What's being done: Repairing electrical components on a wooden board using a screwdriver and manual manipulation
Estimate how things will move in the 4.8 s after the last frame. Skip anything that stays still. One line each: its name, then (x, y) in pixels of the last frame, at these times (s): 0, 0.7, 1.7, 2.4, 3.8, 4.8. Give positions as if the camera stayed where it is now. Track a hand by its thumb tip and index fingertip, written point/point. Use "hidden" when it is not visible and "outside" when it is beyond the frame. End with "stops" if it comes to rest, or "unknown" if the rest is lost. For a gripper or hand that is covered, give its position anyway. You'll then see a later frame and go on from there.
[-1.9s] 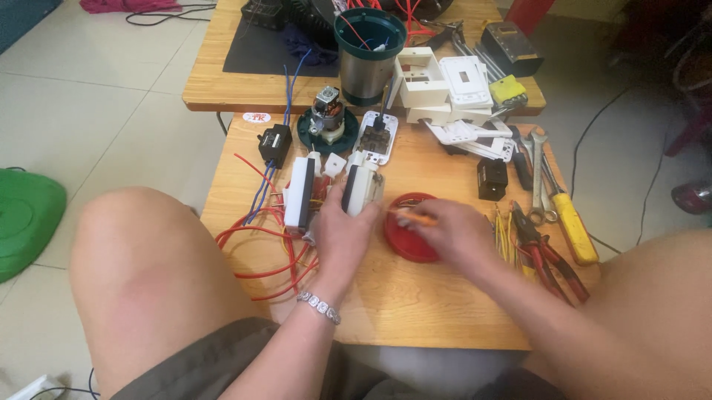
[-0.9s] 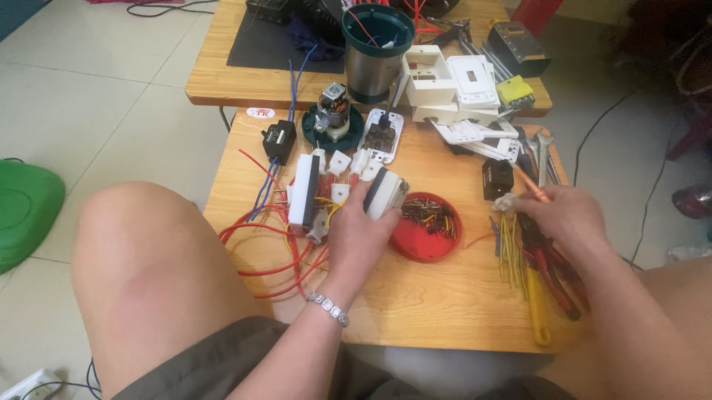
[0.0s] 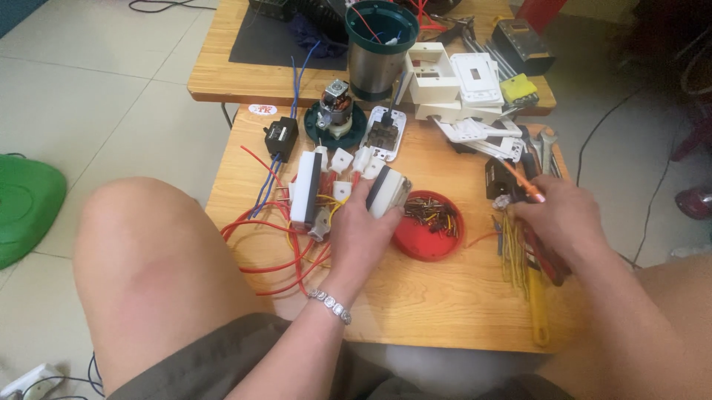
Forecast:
orange tester screwdriver: (527, 186) (489, 196) (437, 202) (436, 203) (446, 204) (475, 198)
left hand: (396, 212)/(378, 185) (406, 212)/(383, 187) (404, 215)/(382, 191) (402, 213)/(382, 192) (404, 216)/(385, 193) (408, 222)/(391, 195)
right hand: (517, 213)/(525, 196) (477, 204)/(473, 192) (457, 215)/(448, 207) (457, 214)/(446, 208) (456, 219)/(453, 202) (459, 216)/(464, 209)

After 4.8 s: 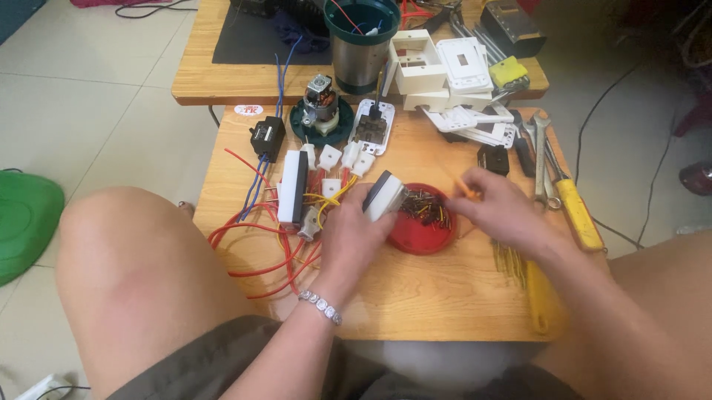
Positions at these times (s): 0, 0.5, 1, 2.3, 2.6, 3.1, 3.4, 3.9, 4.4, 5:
orange tester screwdriver: (464, 189) (437, 183) (438, 186) (436, 188) (436, 185) (444, 190) (437, 201) (409, 213) stops
black socket base: (375, 191) (383, 193) (385, 193) (390, 194) (393, 196) (363, 185) (344, 183) (347, 181) stops
cream socket cover: (387, 198) (394, 202) (395, 202) (398, 204) (401, 206) (377, 191) (366, 191) (368, 190) stops
left hand: (396, 217)/(380, 190) (399, 222)/(388, 195) (399, 221)/(388, 193) (399, 225)/(391, 194) (400, 228)/(392, 196) (386, 212)/(365, 187) (375, 188)/(355, 184) (371, 189)/(354, 179) (376, 190)/(358, 180) (377, 189)/(359, 177)
right hand: (449, 208)/(455, 201) (415, 206)/(417, 205) (412, 209)/(416, 204) (419, 212)/(422, 212) (418, 218)/(424, 211) (427, 216)/(428, 217) (426, 231)/(432, 226) (419, 226)/(415, 219) (423, 223)/(414, 217) (421, 216)/(412, 227)

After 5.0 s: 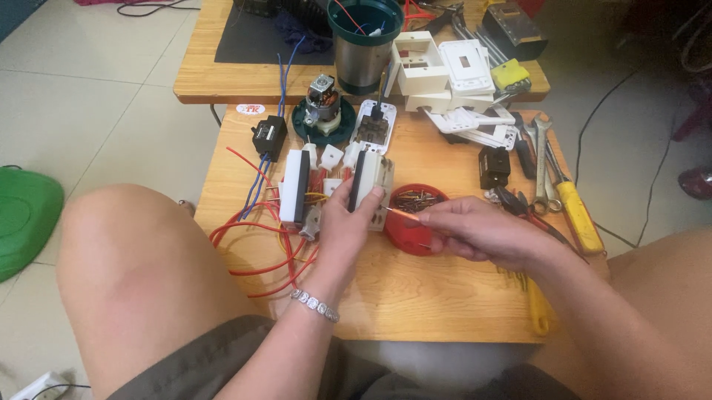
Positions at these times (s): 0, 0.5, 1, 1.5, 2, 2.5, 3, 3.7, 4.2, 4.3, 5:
orange tester screwdriver: (409, 217) (409, 218) (412, 222) (416, 225) (419, 234) (429, 243) (427, 243) (424, 243) (425, 251) (421, 245) (428, 241)
black socket base: (356, 181) (359, 182) (365, 182) (369, 184) (378, 187) (375, 184) (377, 190) (383, 193) (377, 190) stops
cream socket cover: (376, 189) (378, 189) (383, 187) (386, 186) (394, 190) (391, 187) (392, 194) (399, 197) (392, 193) stops
left hand: (382, 190)/(363, 178) (384, 194)/(364, 181) (390, 197)/(369, 183) (393, 197)/(374, 183) (401, 202)/(379, 185) (398, 199)/(378, 181) (395, 210)/(373, 189) (398, 213)/(384, 198) (395, 210)/(379, 189) (393, 208)/(378, 188) (398, 208)/(385, 189)
right hand: (425, 217)/(416, 228) (425, 220)/(415, 230) (420, 235)/(410, 226) (423, 241)/(419, 227) (423, 247)/(411, 228) (436, 239)/(414, 232) (434, 255)/(413, 233) (434, 252)/(417, 241) (437, 251)/(425, 256) (431, 248)/(411, 248) (439, 240)/(449, 260)

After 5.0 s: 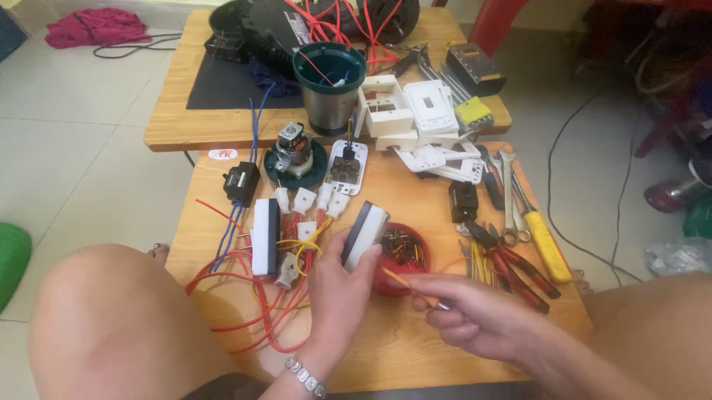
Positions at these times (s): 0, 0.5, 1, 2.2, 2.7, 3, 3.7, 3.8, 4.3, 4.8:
orange tester screwdriver: (405, 283) (397, 272) (399, 277) (406, 269) (407, 269) (402, 266) (409, 267) (411, 269) (412, 248) (406, 247)
left hand: (374, 251)/(360, 231) (370, 248)/(354, 231) (369, 247)/(350, 229) (369, 243)/(349, 228) (374, 241)/(352, 227) (376, 241)/(350, 230) (380, 241)/(356, 229) (380, 240)/(356, 228) (387, 243)/(362, 228) (390, 242)/(370, 228)
right hand: (416, 281)/(427, 301) (410, 276)/(399, 289) (409, 283)/(390, 276) (406, 290)/(396, 266) (406, 285)/(399, 265) (416, 274)/(405, 262) (410, 288)/(407, 272) (415, 289)/(414, 274) (401, 263)/(399, 271) (387, 262)/(388, 267)

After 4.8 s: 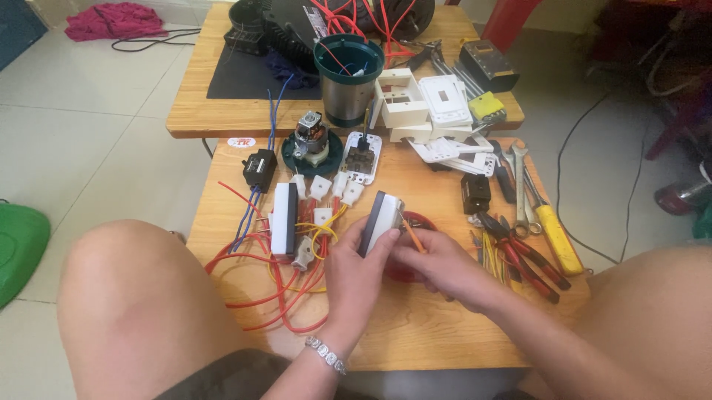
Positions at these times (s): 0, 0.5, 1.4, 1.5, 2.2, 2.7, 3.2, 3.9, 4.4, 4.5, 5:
orange tester screwdriver: (414, 237) (415, 237) (431, 246) (432, 242) (418, 237) (450, 216) (479, 197) (398, 250) stops
black socket base: (372, 222) (371, 224) (342, 216) (338, 215) (366, 223) (360, 232) (360, 227) (362, 225) (367, 224) stops
cream socket cover: (387, 222) (387, 224) (361, 221) (357, 222) (383, 232) (416, 203) (439, 203) (446, 210) stops
left hand: (399, 229)/(379, 217) (399, 229)/(377, 217) (367, 216)/(357, 212) (359, 214)/(354, 211) (396, 228)/(364, 208) (360, 216)/(353, 207) (343, 219)/(342, 210) (351, 219)/(353, 207) (356, 223)/(361, 209) stops
right hand: (396, 250)/(395, 255) (393, 254)/(396, 255) (421, 277)/(422, 269) (418, 277)/(420, 265) (379, 261)/(389, 225) (423, 207)/(428, 204) (444, 196)/(461, 202) (408, 259)/(400, 245) (410, 258)/(403, 248) (408, 261)/(403, 251) (413, 257)/(399, 248)

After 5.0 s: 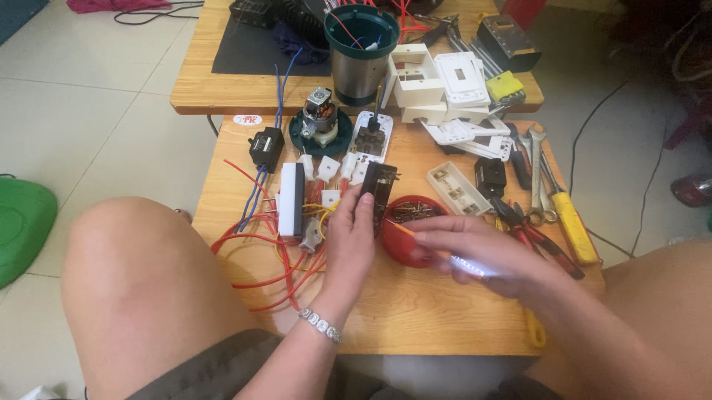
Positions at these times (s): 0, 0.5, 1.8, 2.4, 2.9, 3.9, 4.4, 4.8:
right hand: (421, 236)/(407, 228) (417, 239)/(406, 225) (416, 252)/(408, 234) (420, 244)/(412, 235) (421, 245)/(407, 230) (411, 238)/(397, 220) (422, 239)/(397, 218) (427, 240)/(401, 219)

